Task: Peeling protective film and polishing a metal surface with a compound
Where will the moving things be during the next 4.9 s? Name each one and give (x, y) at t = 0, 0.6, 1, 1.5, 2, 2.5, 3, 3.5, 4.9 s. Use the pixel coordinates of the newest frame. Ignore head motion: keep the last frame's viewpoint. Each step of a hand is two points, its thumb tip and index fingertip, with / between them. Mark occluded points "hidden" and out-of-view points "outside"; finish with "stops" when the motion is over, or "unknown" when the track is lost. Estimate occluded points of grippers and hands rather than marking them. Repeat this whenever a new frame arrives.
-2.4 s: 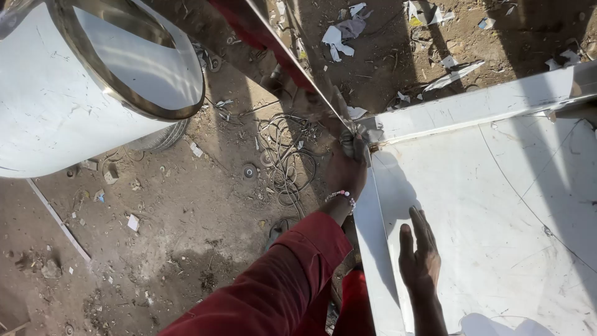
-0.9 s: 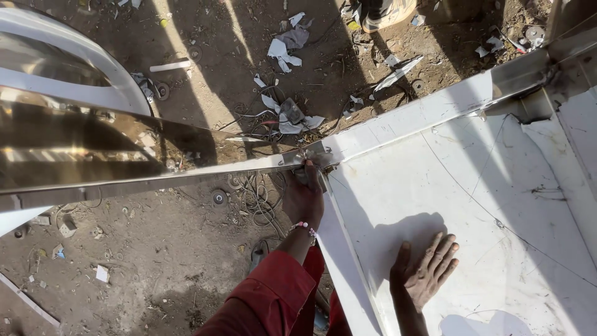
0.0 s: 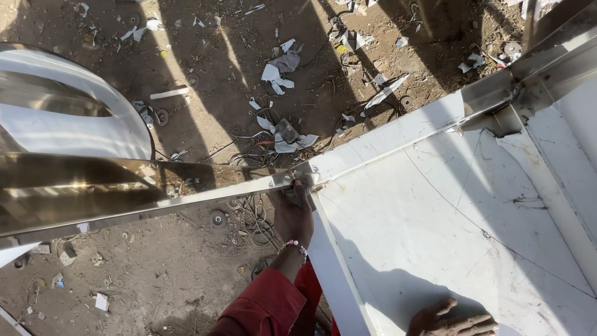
left hand: (298, 184)/(286, 189) (293, 181)/(282, 187) (290, 179)/(280, 185) (287, 181)/(281, 186) (284, 179)/(275, 186) (288, 175)/(274, 183) (285, 175)/(271, 180) (286, 177)/(271, 183) (291, 165)/(282, 156)
right hand: (433, 279)/(469, 282) (485, 293)/(518, 315) (488, 233)/(524, 238) (521, 281)/(556, 298) (522, 325)/outside outside outside/(483, 328) (432, 306)/(457, 288) outside

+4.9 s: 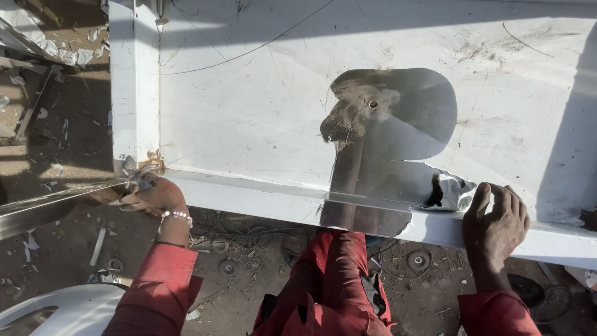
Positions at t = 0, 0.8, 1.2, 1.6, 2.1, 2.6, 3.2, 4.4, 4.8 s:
left hand: (153, 169)/(138, 171) (393, 120)/(354, 92) (430, 144)/(421, 105) (407, 123)/(382, 87) (390, 130)/(376, 95) (378, 129)/(378, 101) (384, 129)/(375, 97) (353, 119)/(364, 104) (343, 127)/(350, 125)
right hand: (487, 185)/(486, 190) (481, 187)/(478, 199) (480, 191)/(479, 200) stops

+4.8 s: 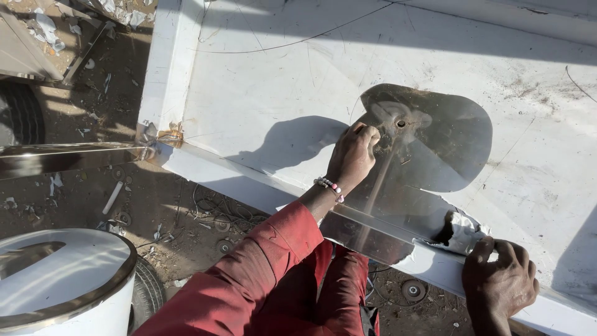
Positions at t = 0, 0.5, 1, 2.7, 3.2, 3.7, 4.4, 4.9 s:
left hand: (366, 143)/(373, 143) (377, 145)/(368, 125) (294, 192)/(292, 185) (433, 157)/(412, 120) (425, 164)/(405, 125) (422, 160)/(404, 117) (419, 160)/(412, 120) (429, 158)/(420, 119)

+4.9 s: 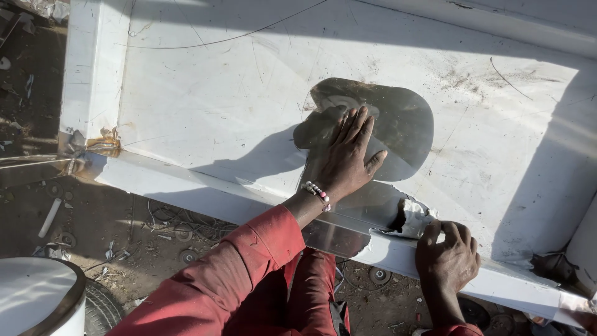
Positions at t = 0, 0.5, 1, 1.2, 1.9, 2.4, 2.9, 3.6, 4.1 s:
left hand: (385, 151)/(373, 114) (324, 144)/(305, 111) (272, 173)/(266, 166) (268, 174)/(266, 170) (262, 177)/(261, 176) (257, 181)/(260, 179) (253, 184)/(256, 183) (246, 182)/(251, 181) (245, 179)/(249, 180)
right hand: (435, 222)/(435, 228) (428, 224)/(427, 228) (520, 131)/(545, 126) (509, 71)/(549, 75) (446, 48)/(490, 45) (513, 93)/(534, 84) (562, 120)/(587, 106) (491, 136)/(521, 121) (502, 263)/(501, 268)

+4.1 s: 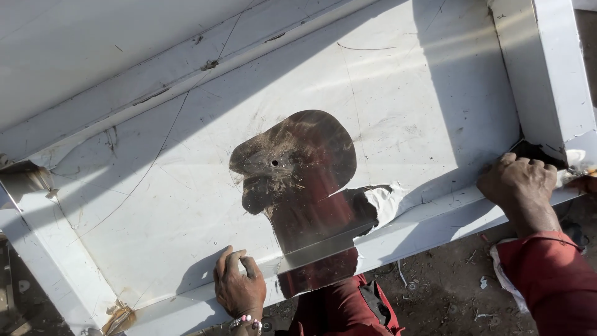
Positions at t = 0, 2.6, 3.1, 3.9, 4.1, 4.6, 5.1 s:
right hand: (498, 170)/(504, 171) (485, 160)/(522, 144) (378, 196)/(391, 191) (374, 189)/(378, 183) (378, 191)/(385, 186) (375, 192)/(385, 187) (366, 197)/(359, 179)

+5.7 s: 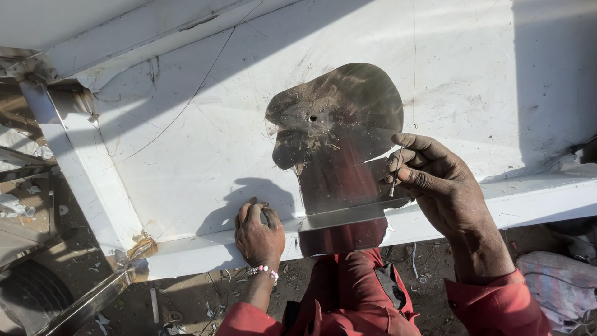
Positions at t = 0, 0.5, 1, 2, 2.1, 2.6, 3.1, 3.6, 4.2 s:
thin metal rod: (396, 171) (397, 171) (393, 165) (349, 159) (335, 164) (271, 178) (261, 169) (260, 172) (253, 183)
left hand: (265, 211)/(268, 210) (264, 211)/(266, 209) (263, 209)/(265, 207) (274, 196)/(269, 185) (295, 184)/(285, 166) (263, 192)/(271, 195) (249, 185)/(254, 177) (247, 190)/(249, 182) (240, 202)/(260, 202)
right hand: (402, 176)/(395, 140) (399, 171)/(401, 155) (395, 168)/(399, 147) (352, 153)/(355, 151) (338, 158)/(344, 158) (370, 115)/(405, 87) (333, 122)/(358, 93) (268, 168)/(267, 162) (291, 132)/(295, 142)

